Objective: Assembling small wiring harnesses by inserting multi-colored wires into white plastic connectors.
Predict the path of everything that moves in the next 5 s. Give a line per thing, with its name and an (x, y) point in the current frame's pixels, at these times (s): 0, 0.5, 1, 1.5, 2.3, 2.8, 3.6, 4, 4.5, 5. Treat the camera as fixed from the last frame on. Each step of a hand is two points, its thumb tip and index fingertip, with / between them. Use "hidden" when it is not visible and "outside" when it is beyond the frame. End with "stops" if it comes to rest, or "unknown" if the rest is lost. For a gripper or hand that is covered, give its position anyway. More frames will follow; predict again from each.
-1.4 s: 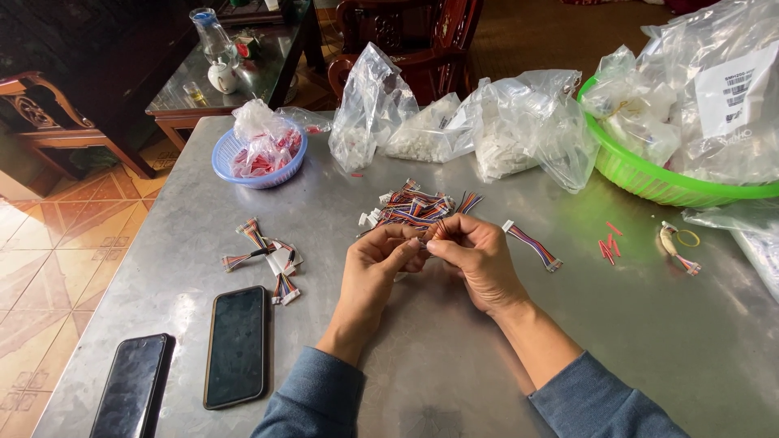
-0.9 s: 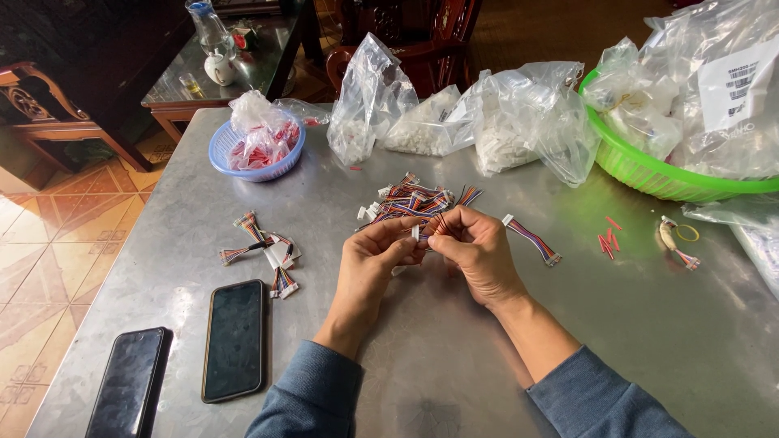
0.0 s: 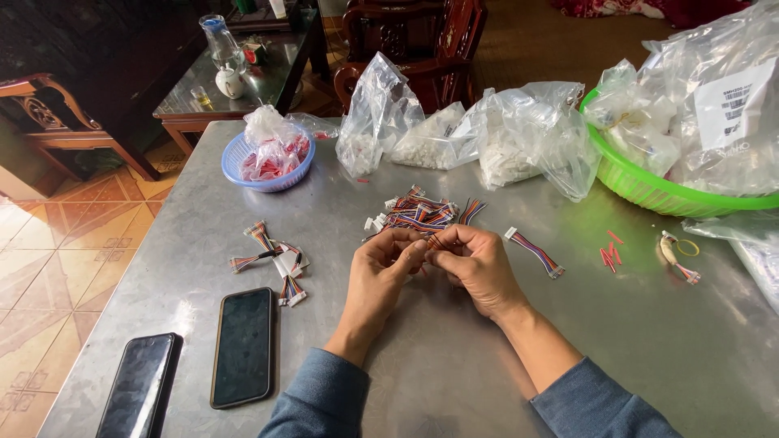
right hand: (426, 255)/(430, 254) (437, 249)/(443, 248) (438, 252)/(444, 251) (433, 253)/(440, 251) (427, 251)/(430, 246) (431, 248)/(434, 244) (433, 252)/(438, 250) (430, 246)/(434, 245) (429, 253)/(430, 250) (439, 245)/(443, 245)

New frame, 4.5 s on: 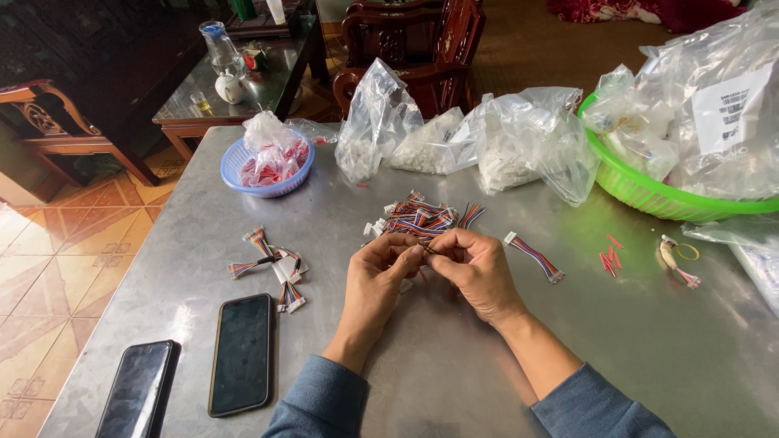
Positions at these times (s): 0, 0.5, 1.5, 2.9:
right hand: (428, 258)/(429, 254) (438, 249)/(443, 249) (430, 253)/(436, 253) (440, 249)/(445, 253)

